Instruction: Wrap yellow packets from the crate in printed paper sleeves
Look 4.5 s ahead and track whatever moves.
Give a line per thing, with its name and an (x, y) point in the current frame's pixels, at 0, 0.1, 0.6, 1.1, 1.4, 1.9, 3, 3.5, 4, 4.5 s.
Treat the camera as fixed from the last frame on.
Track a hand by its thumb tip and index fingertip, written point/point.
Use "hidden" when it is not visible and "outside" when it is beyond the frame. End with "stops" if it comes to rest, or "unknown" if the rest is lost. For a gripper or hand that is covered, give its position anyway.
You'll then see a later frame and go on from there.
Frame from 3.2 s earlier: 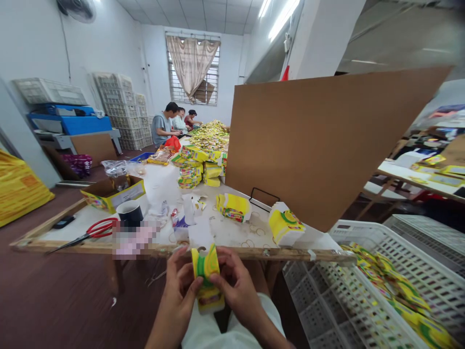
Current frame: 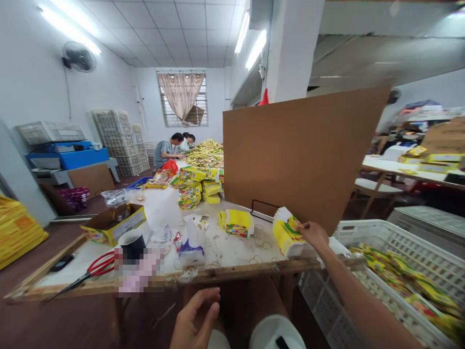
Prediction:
yellow printed paper sleeve: (291, 224) (293, 219) (208, 301) (206, 303) (215, 305) (222, 313) (229, 308) hidden hidden hidden
yellow printed paper sleeve: hidden hidden hidden hidden hidden hidden hidden (289, 225) (234, 268) (201, 295)
left hand: (216, 304)/(219, 293) (215, 302)/(217, 290) (198, 299)/(206, 278) (200, 291)/(201, 280) (209, 303)/(197, 271) (217, 312)/(211, 278) (220, 309)/(211, 277) (215, 302)/(212, 282) (213, 300)/(215, 277) unknown
right hand: (296, 224)/(300, 227) (298, 219)/(301, 223) (212, 286)/(212, 286) (208, 293)/(215, 301) (221, 290)/(218, 267) (230, 273)/(221, 271) (239, 270)/(233, 264) (298, 228)/(305, 232) (247, 255)/(246, 251) (209, 293)/(210, 292)

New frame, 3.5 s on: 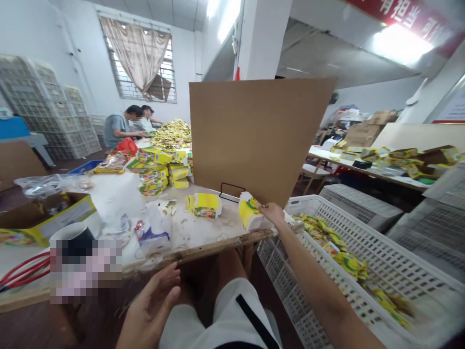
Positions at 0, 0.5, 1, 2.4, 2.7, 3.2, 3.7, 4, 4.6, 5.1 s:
yellow printed paper sleeve: (252, 205) (199, 250) (161, 283) (180, 296) (178, 293) (176, 290) (201, 263) hidden hidden hidden
yellow printed paper sleeve: hidden hidden hidden hidden hidden hidden hidden (252, 205) (256, 200) (196, 248)
right hand: (259, 206)/(265, 209) (212, 235)/(212, 232) (169, 279)/(172, 277) (187, 267)/(177, 265) (183, 274)/(175, 261) (181, 274)/(174, 257) (213, 243)/(210, 240) (284, 199)/(286, 197) (264, 202)/(266, 206) (207, 238)/(208, 234)

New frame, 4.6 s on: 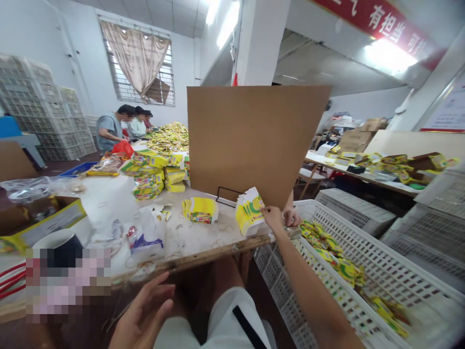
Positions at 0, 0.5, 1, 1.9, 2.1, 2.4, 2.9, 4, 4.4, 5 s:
yellow printed paper sleeve: (253, 206) (190, 258) (149, 300) (168, 317) (170, 318) (169, 311) (171, 314) hidden hidden hidden
yellow printed paper sleeve: hidden hidden hidden hidden hidden hidden hidden (244, 206) (146, 299) (158, 300)
left hand: (170, 299)/(167, 276) (161, 300)/(169, 274) (142, 295)/(153, 280) (165, 310)/(160, 272) (170, 308)/(169, 279) (167, 306)/(167, 274) (166, 303)/(164, 280) (163, 294)/(166, 278) (132, 302)/(151, 274) (151, 298)/(134, 271)
right hand: (260, 207)/(263, 211) (202, 247)/(203, 242) (154, 302)/(162, 297) (180, 271)/(175, 257) (176, 272)/(171, 261) (175, 296)/(166, 277) (167, 284)/(160, 276) (249, 208)/(249, 210) (159, 289)/(163, 282) (163, 291)/(166, 268)

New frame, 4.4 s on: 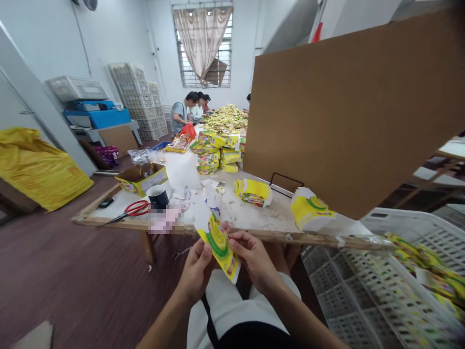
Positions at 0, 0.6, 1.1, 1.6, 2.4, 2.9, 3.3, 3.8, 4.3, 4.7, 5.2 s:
yellow printed paper sleeve: (219, 244) (227, 249) (239, 262) (232, 255) (263, 234) hidden hidden hidden hidden hidden hidden
yellow printed paper sleeve: hidden hidden hidden hidden hidden (319, 201) (246, 231) (217, 245) (220, 260) (227, 255) (220, 254)
left hand: (211, 242)/(220, 229) (224, 245)/(209, 222) (234, 258)/(226, 228) (230, 252)/(225, 228) (229, 247)/(224, 228) (223, 243)/(222, 233) (225, 245)/(228, 227) (216, 241)/(221, 230) (219, 241)/(234, 244) (221, 242)/(226, 233) (217, 243)/(221, 239)
right hand: (229, 241)/(229, 238) (232, 244)/(232, 228) (244, 233)/(238, 226) (241, 239)/(235, 225) (268, 227)/(263, 220) (336, 195)/(338, 203) (257, 225)/(256, 222) (224, 251)/(229, 248) (235, 241)/(232, 233) (229, 242)/(234, 220) (225, 246)/(224, 225)

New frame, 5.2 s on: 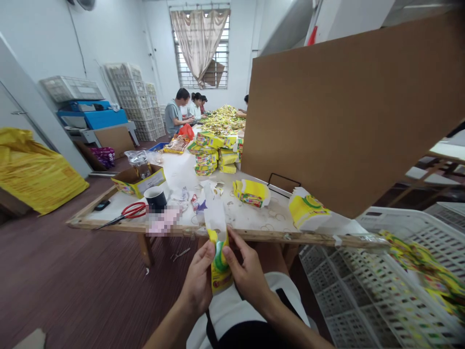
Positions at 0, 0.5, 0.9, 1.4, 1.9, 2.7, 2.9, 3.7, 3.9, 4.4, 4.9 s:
yellow printed paper sleeve: (219, 256) (229, 250) (243, 275) (238, 266) (235, 261) outside hidden hidden hidden hidden hidden
yellow printed paper sleeve: hidden hidden hidden hidden hidden (312, 200) (310, 199) (222, 245) (220, 247) (220, 254) (222, 252)
left hand: (217, 245)/(221, 241) (224, 246)/(210, 232) (234, 270)/(229, 235) (237, 266)/(231, 238) (231, 260)/(225, 231) (230, 246)/(228, 235) (230, 249)/(228, 239) (216, 243)/(222, 231) (214, 238)/(223, 232) (218, 241)/(228, 241) (220, 240)/(226, 236)
right hand: (224, 248)/(223, 226) (234, 239)/(235, 225) (251, 245)/(249, 253) (248, 239)/(236, 237) (234, 247)/(229, 229) (369, 199)/(376, 199) (321, 199)/(326, 208) (231, 246)/(230, 245) (225, 251)/(229, 246) (226, 256)/(231, 239) (228, 249)/(236, 222)

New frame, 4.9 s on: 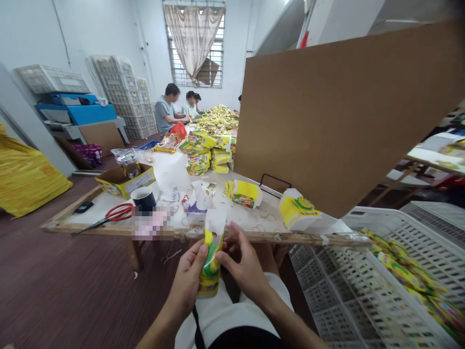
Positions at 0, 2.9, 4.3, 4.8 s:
yellow printed paper sleeve: (211, 258) hidden (356, 208) (265, 261)

